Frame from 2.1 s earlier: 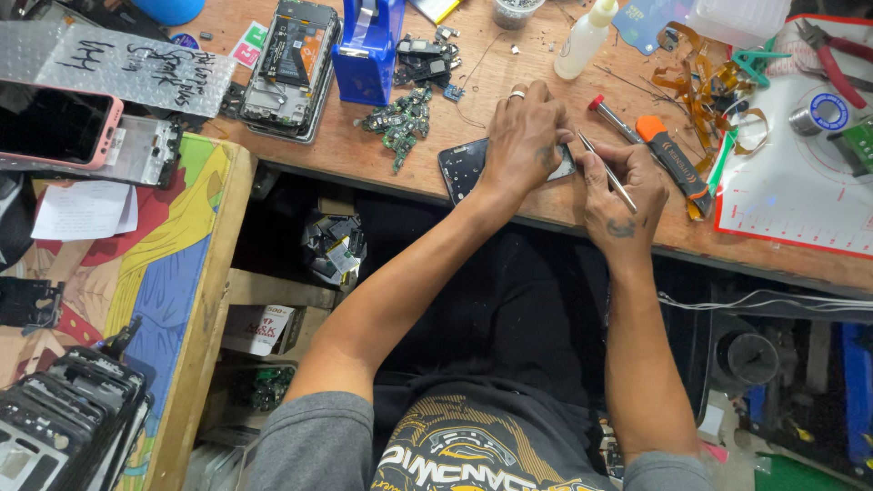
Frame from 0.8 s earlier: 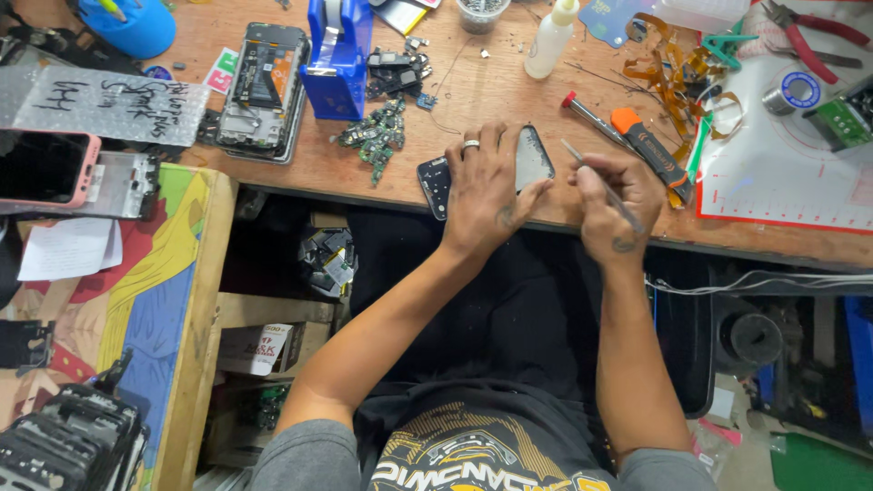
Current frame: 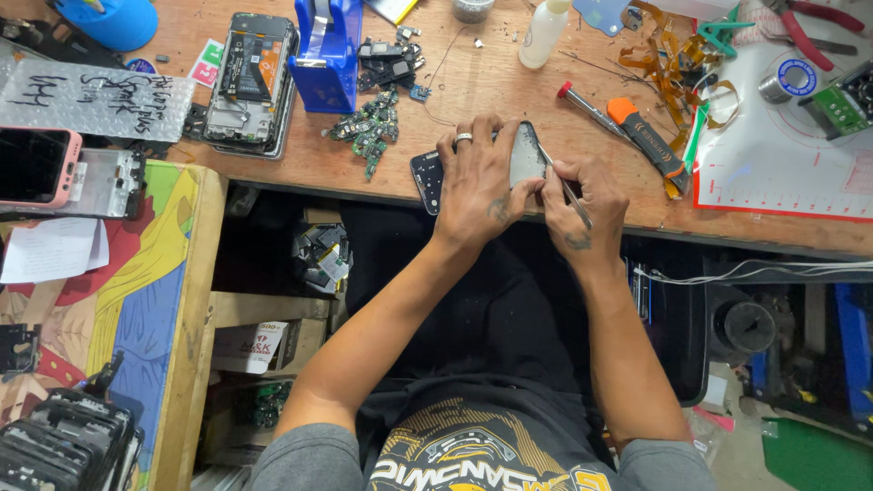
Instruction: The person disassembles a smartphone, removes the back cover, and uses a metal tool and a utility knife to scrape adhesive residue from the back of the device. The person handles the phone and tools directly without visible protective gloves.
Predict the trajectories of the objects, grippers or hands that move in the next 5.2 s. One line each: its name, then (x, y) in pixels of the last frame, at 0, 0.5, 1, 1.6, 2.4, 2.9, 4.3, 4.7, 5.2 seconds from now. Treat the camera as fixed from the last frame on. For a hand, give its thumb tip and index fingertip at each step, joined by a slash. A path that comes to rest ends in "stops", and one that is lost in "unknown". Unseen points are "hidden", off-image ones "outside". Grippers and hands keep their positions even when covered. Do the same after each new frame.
metal tweezers: (566, 188) (570, 158) (546, 153) (543, 151) (592, 172) (577, 186) (562, 162) (560, 180) (567, 175)
left hand: (539, 182)/(514, 119) (537, 184)/(511, 112) (520, 183)/(511, 119) (525, 185)/(511, 120) (536, 186)/(506, 119) stops
right hand: (552, 169)/(559, 167) (541, 148)/(550, 137) (537, 136)/(535, 130) (540, 138)/(539, 122) (573, 150)/(564, 150) (566, 168)/(577, 170) (546, 151)/(560, 155) (549, 168)/(561, 169) (555, 163)/(566, 166)

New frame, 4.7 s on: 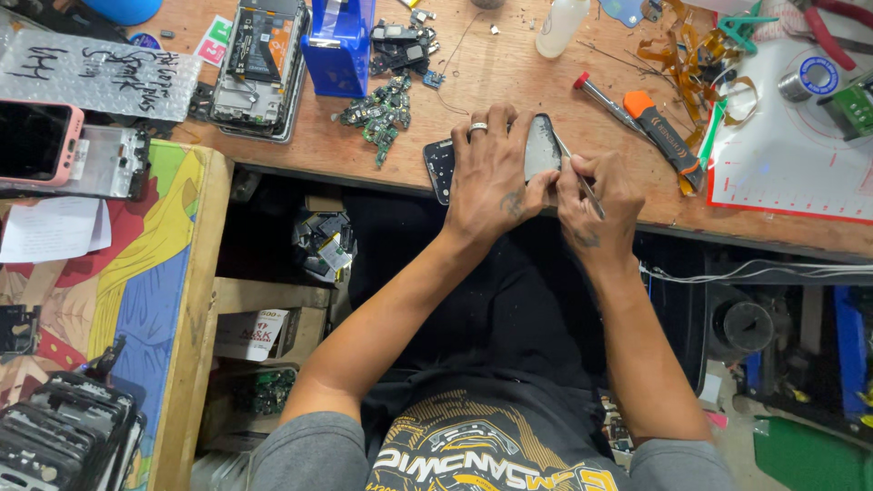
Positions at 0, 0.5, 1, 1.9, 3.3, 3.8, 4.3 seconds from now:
black and silver phone frame: (494, 160) (495, 159) (497, 158) (495, 162) (491, 132) stops
metal tweezers: (578, 175) (585, 170) (578, 178) (615, 154) (591, 203) (582, 205) (610, 162)
left hand: (550, 177)/(530, 113) (550, 181)/(531, 114) (552, 183)/(534, 114) (548, 202)/(541, 128) (531, 172)/(514, 120) (526, 171)/(514, 121) (524, 172)/(512, 120)
right hand: (568, 162)/(579, 164) (573, 157)/(585, 160) (568, 166)/(581, 168) (596, 142)/(603, 148) (580, 188)/(590, 190) (570, 190)/(584, 199) (587, 148)/(592, 154)

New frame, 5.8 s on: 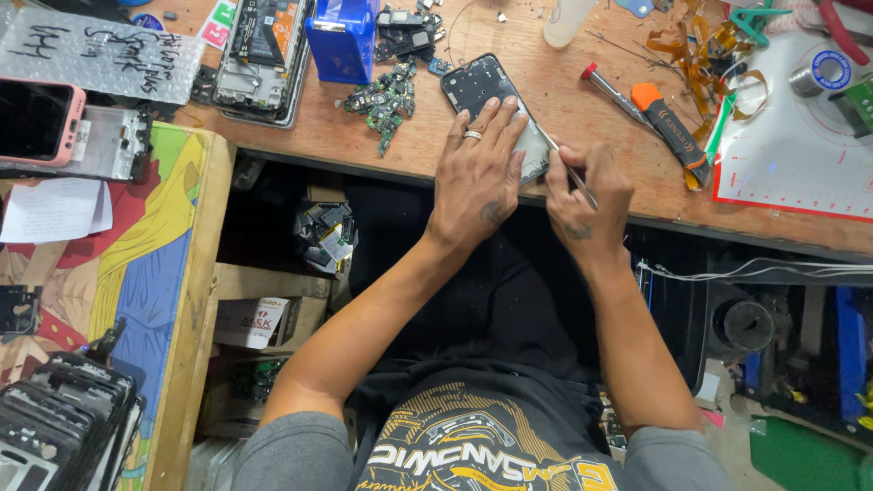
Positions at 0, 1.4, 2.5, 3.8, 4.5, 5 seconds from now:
black and silver phone frame: (496, 119) (499, 119) (497, 126) (512, 127) stops
metal tweezers: (570, 170) (574, 171) (550, 93) (609, 141) (605, 177) (598, 180)
left hand: (520, 152)/(521, 112) (520, 155)/(498, 92) (517, 160)/(505, 105) (485, 126)/(477, 151) (541, 155)/(525, 100) (537, 155)/(529, 136)
right hand: (556, 151)/(569, 155) (560, 157)/(574, 162) (531, 82)/(540, 86) (604, 139)/(606, 136) (588, 158)/(603, 160) (577, 170)/(592, 162)

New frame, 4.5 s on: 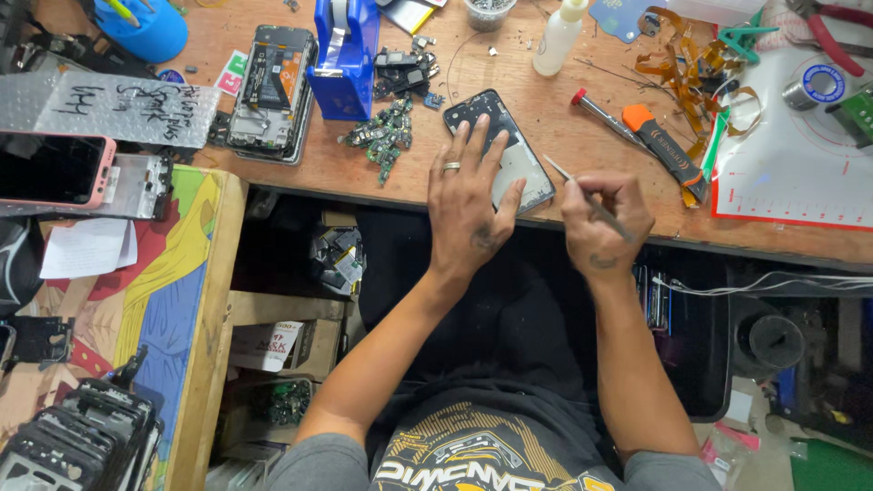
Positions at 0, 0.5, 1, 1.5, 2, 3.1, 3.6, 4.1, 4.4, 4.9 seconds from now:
black and silver phone frame: (499, 153) (498, 154) (493, 155) (519, 120) (574, 164) (743, 165) (756, 175) (715, 165) (542, 158) (499, 157)
metal tweezers: (589, 199) (582, 202) (579, 182) (649, 202) (670, 216) outside outside (831, 287) (662, 208) (584, 146)
left hand: (522, 182)/(503, 132) (519, 182)/(511, 165) (489, 182)/(452, 142) (480, 156)/(481, 121) (442, 174)/(444, 143) (635, 220)/(604, 151) (570, 211)/(575, 177) (536, 92)/(510, 43) (520, 140)/(506, 101) (479, 135)/(447, 98)
right hand: (571, 182)/(585, 183) (561, 194)/(575, 185) (547, 186)/(555, 171) (592, 154)/(621, 157) (644, 187)/(656, 198) (813, 232)/(854, 254) (822, 240)/(871, 262) (769, 226)/(812, 247) (608, 182)/(632, 174) (575, 159)/(561, 147)

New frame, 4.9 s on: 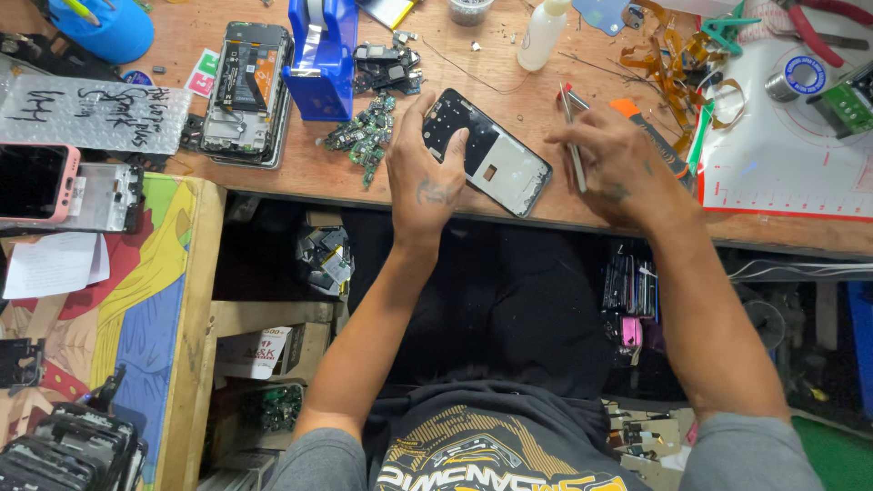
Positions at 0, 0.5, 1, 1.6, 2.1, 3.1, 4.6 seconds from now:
orange and black utility knife: (656, 142) (639, 130) (647, 150) (608, 185) (527, 229) (516, 224) (521, 217)
left hand: (465, 130)/(431, 91) (483, 155)/(436, 104) (512, 177)/(475, 126) (508, 176)/(482, 138) (494, 176)/(482, 136) stops
right hand: (564, 154)/(548, 141) (624, 142)/(635, 112) (624, 149)/(648, 115) (590, 180)/(610, 170) (528, 218)/(537, 201) (533, 210)/(533, 198) (538, 211)/(533, 198)

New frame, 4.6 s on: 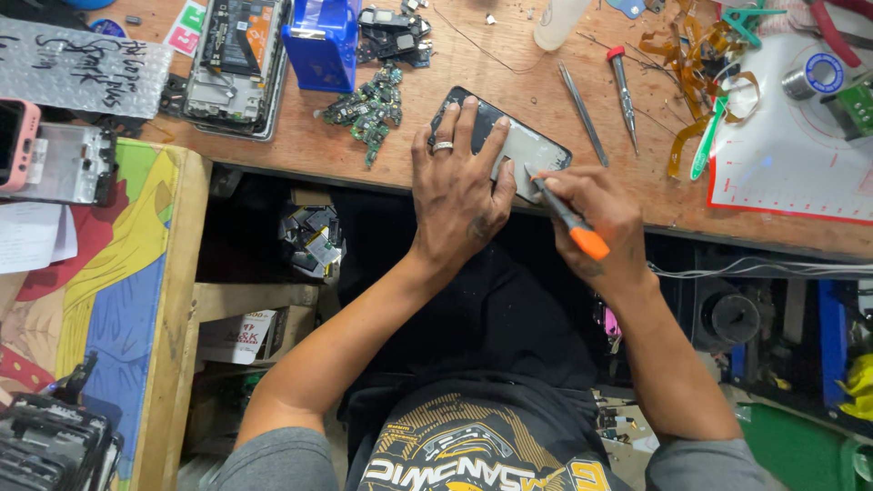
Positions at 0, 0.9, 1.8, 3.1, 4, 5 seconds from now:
orange and black utility knife: (567, 217) (573, 207) (575, 205) (571, 202) (561, 205) (574, 195)
right hand: (552, 201)/(550, 187) (560, 189)/(558, 173) (558, 182)/(557, 169) (558, 181)/(557, 170) (551, 188)/(549, 173) (549, 171)/(552, 161)

